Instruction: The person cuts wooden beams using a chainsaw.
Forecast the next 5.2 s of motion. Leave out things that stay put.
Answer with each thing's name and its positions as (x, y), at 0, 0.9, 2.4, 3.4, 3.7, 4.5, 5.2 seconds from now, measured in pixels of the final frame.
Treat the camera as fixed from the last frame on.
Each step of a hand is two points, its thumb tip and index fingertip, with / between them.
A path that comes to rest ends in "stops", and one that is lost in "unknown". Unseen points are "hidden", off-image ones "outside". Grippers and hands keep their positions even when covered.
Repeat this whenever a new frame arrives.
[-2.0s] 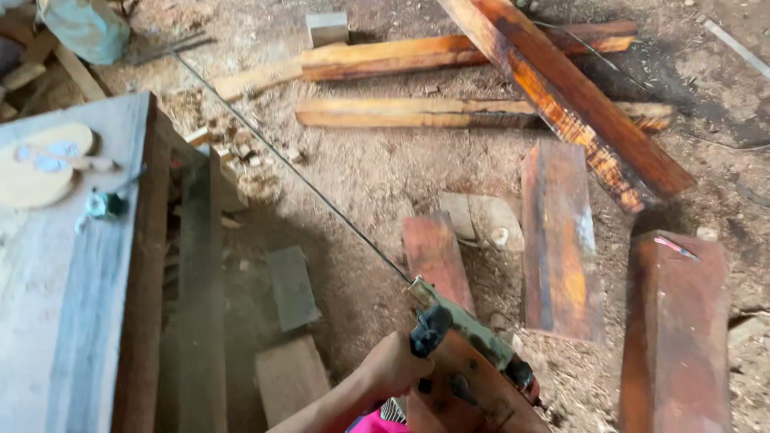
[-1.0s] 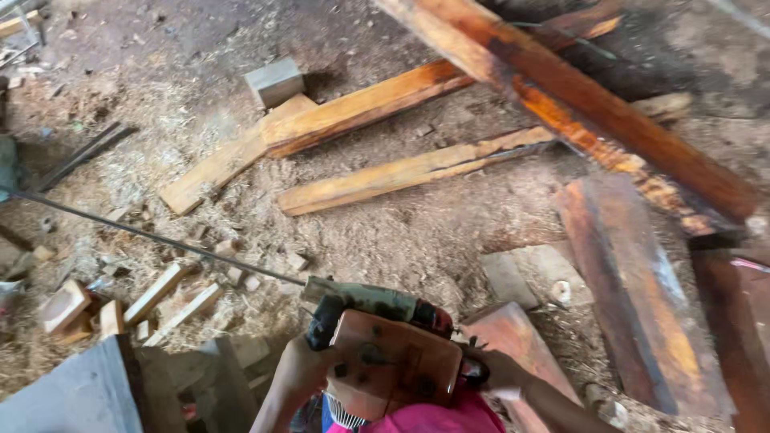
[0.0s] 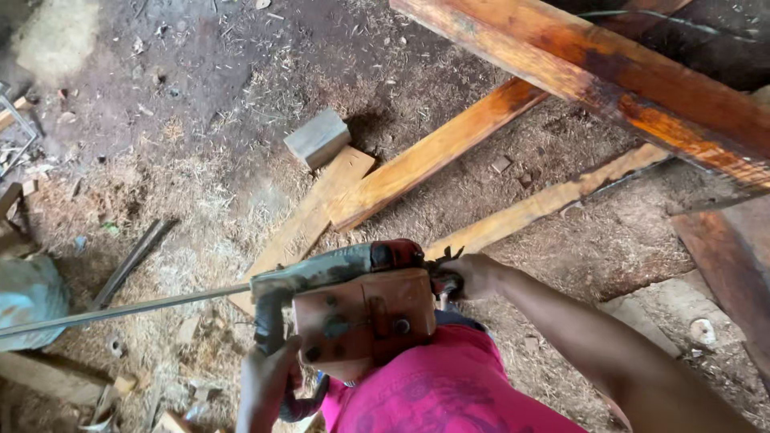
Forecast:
orange chainsaw with long bar: (349, 308) (292, 215) (339, 182) (351, 178) stops
left hand: (296, 340)/(294, 364) (247, 192)/(236, 200) (375, 140)/(357, 129) (384, 129)/(366, 122) stops
right hand: (454, 305)/(439, 283) (344, 287)/(359, 264) (332, 238)/(341, 243) (328, 257)/(319, 254) (338, 259)/(322, 246) (339, 246)/(325, 242) (346, 254)/(333, 248)

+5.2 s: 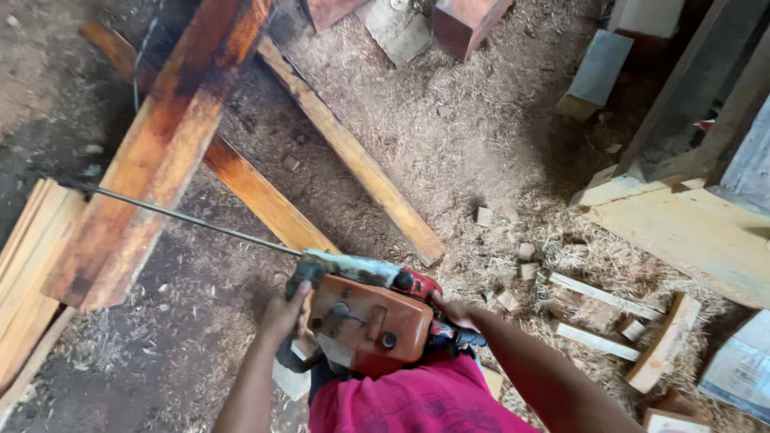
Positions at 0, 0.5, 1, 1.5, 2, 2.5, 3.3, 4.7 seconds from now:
orange chainsaw with long bar: (361, 313) (364, 290) (370, 282) (374, 280) (374, 275) (366, 288) (351, 308) (344, 322)
left hand: (305, 286)/(302, 311) (307, 263)/(305, 291) (315, 267)/(311, 295) (317, 266)/(315, 293) (321, 262)/(317, 290) (318, 258)/(311, 288) (299, 275)/(293, 308) (294, 285)/(285, 315)
right hand: (432, 292)/(429, 314) (430, 271)/(439, 295) (431, 265)/(440, 283) (441, 264)/(450, 279) (444, 256)/(453, 266) (446, 307)/(443, 284) (433, 319)/(429, 303) (421, 343)/(430, 337)

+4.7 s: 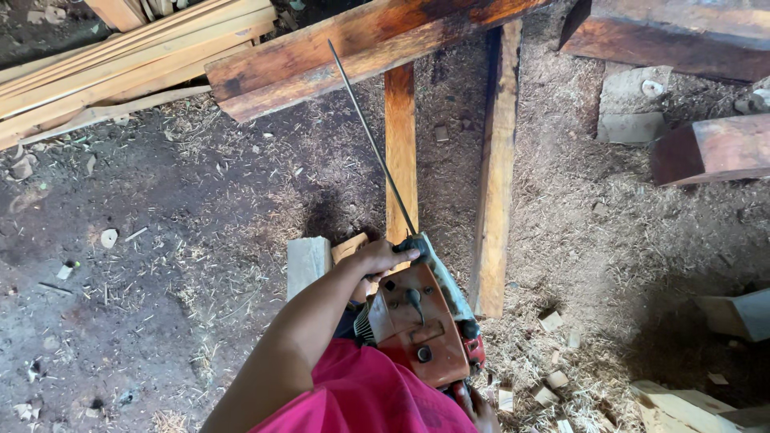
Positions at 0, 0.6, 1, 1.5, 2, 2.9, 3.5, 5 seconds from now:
orange chainsaw with long bar: (419, 310) (419, 311) (419, 311) (419, 309) (417, 311) (410, 308) (405, 297) (398, 275)
left hand: (419, 253)/(388, 266) (419, 255)/(395, 266) (417, 255)/(396, 264) (418, 254)/(403, 255) (417, 254)/(388, 268) (413, 251)/(377, 266) (408, 240)/(377, 255) (400, 219)/(368, 236)
right hand: (460, 383)/(461, 381) (457, 384)/(461, 377) (456, 382)/(460, 377) (453, 382)/(456, 375) (452, 381)/(457, 375) (446, 373)/(445, 371) (445, 364)/(447, 369) (441, 344)/(436, 364)

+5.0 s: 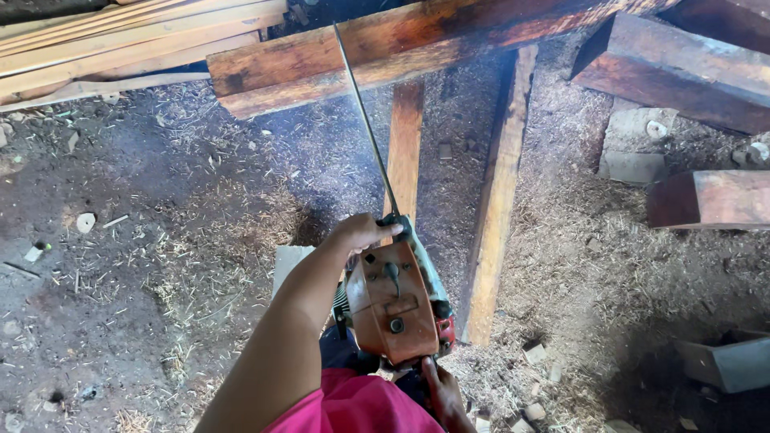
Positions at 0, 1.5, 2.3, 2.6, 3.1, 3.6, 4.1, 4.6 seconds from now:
orange chainsaw with long bar: (392, 289) (390, 293) (395, 297) (393, 298) (391, 299) (383, 273) (376, 261) (377, 258)
left hand: (401, 233)/(367, 247) (400, 232)/(365, 246) (403, 236)/(366, 250) (400, 239)/(365, 253) (397, 239)/(362, 253) (389, 213)/(354, 230) (380, 197)/(346, 214) (382, 199)/(348, 216)
right hand: (429, 361)/(422, 381) (427, 367)/(417, 385) (429, 371)/(418, 390) (427, 372)/(422, 392) (424, 371)/(418, 387) (418, 343)/(411, 371) (413, 334)/(407, 359) (412, 333)/(406, 358)

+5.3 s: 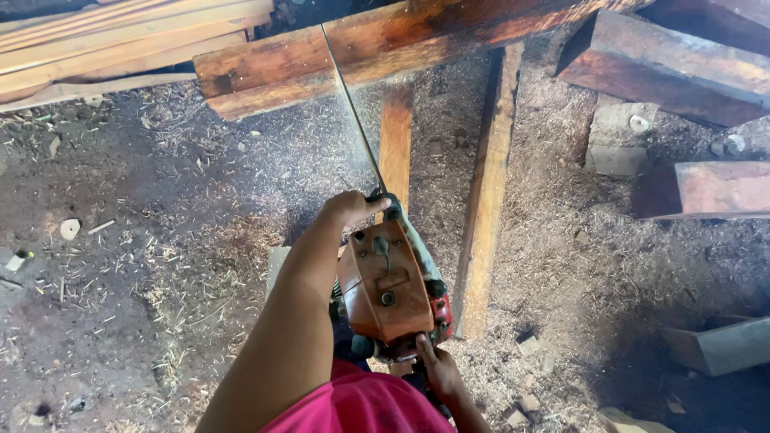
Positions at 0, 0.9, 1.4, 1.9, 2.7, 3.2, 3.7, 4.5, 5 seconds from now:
orange chainsaw with long bar: (385, 265) (388, 271) (387, 273) (389, 276) (377, 244) (374, 230) (373, 234) (371, 239) (372, 243)
left hand: (389, 205)/(356, 223) (393, 211)/(359, 228) (392, 214)/(359, 232) (395, 214)/(364, 231) (381, 185)/(353, 202) (375, 169)/(343, 188) (375, 175)/(343, 194) (376, 180)/(342, 198) (376, 183)/(344, 202)
right hand: (423, 336)/(417, 363) (425, 342)/(421, 368) (425, 343)/(420, 368) (426, 344)/(422, 372) (414, 313)/(410, 335) (411, 299)/(405, 326) (410, 302)/(404, 331) (407, 306)/(405, 340) (409, 309)/(405, 344)

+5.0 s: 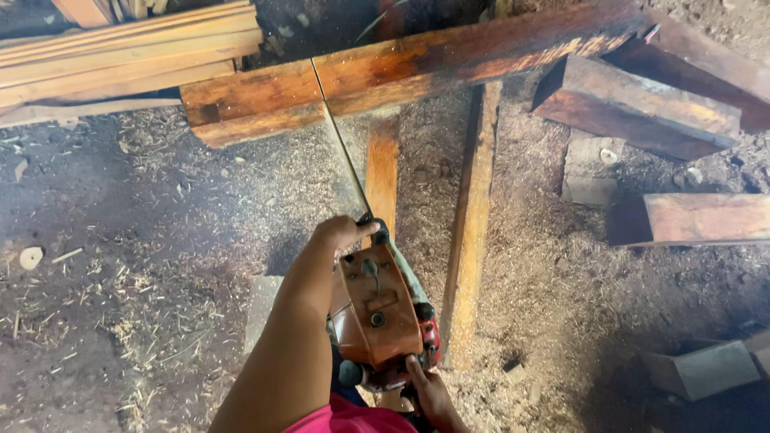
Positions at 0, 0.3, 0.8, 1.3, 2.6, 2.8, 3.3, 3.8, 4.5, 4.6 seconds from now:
orange chainsaw with long bar: (375, 287) (377, 288) (378, 288) (376, 291) (372, 268) (375, 274) (375, 286) (380, 289) (394, 328) (392, 335)
left hand: (380, 227)/(346, 245) (381, 229)/(350, 246) (382, 231)/(353, 248) (381, 234)/(352, 250) (373, 211)/(343, 231) (375, 215)/(344, 233) (376, 227)/(348, 242) (382, 225)/(352, 246) (377, 272)/(358, 283) (379, 279)/(355, 291)
right hand: (413, 356)/(410, 393) (414, 361)/(410, 398) (415, 361)/(411, 397) (414, 361)/(407, 392) (410, 342)/(407, 373) (411, 347)/(408, 378) (411, 358)/(407, 380) (415, 364)/(417, 374) (439, 406)/(445, 397) (438, 414)/(443, 405)

